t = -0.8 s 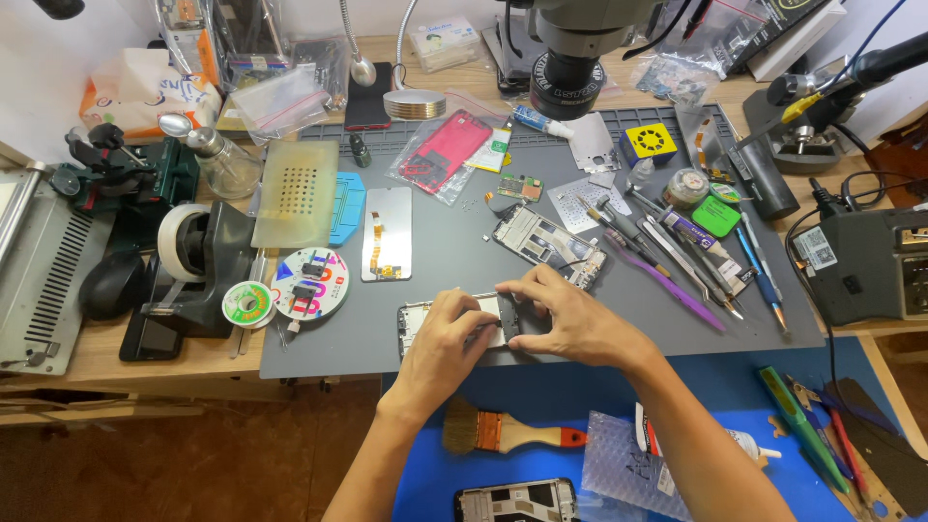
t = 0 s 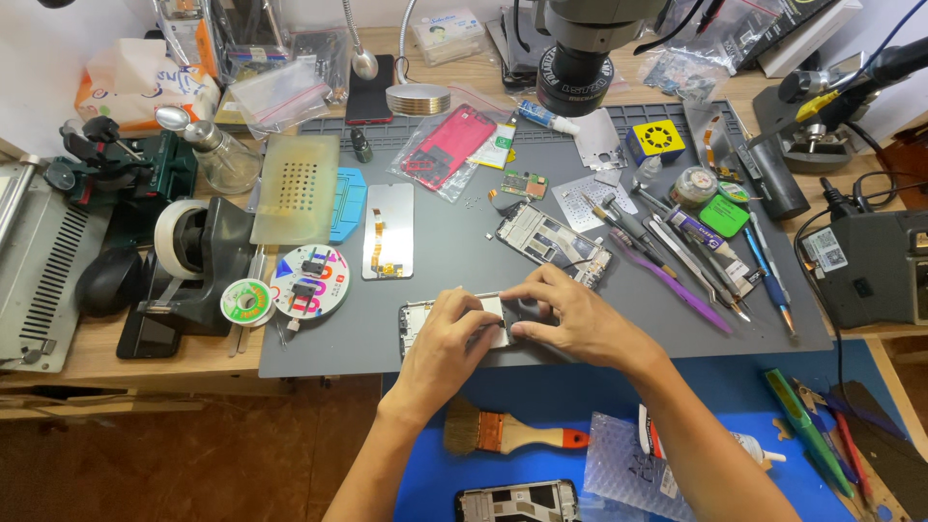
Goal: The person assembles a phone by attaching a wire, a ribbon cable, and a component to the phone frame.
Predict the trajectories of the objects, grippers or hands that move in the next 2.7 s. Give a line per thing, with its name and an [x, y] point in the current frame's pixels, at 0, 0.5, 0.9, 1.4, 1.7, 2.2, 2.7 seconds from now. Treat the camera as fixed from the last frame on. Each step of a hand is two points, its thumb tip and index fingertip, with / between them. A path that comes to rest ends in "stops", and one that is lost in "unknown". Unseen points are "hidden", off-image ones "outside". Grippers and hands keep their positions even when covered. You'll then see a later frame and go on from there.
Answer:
left hand: [495, 327]/[495, 323] [491, 336]/[507, 322] [512, 347]/[512, 321] [515, 344]/[512, 320] [514, 345]/[512, 321] [493, 348]/[511, 329] [489, 345]/[509, 331]
right hand: [512, 330]/[504, 300] [511, 323]/[507, 297] [506, 294]/[509, 296] [505, 296]/[510, 289] [503, 295]/[509, 292] [514, 342]/[508, 291] [515, 315]/[510, 293]

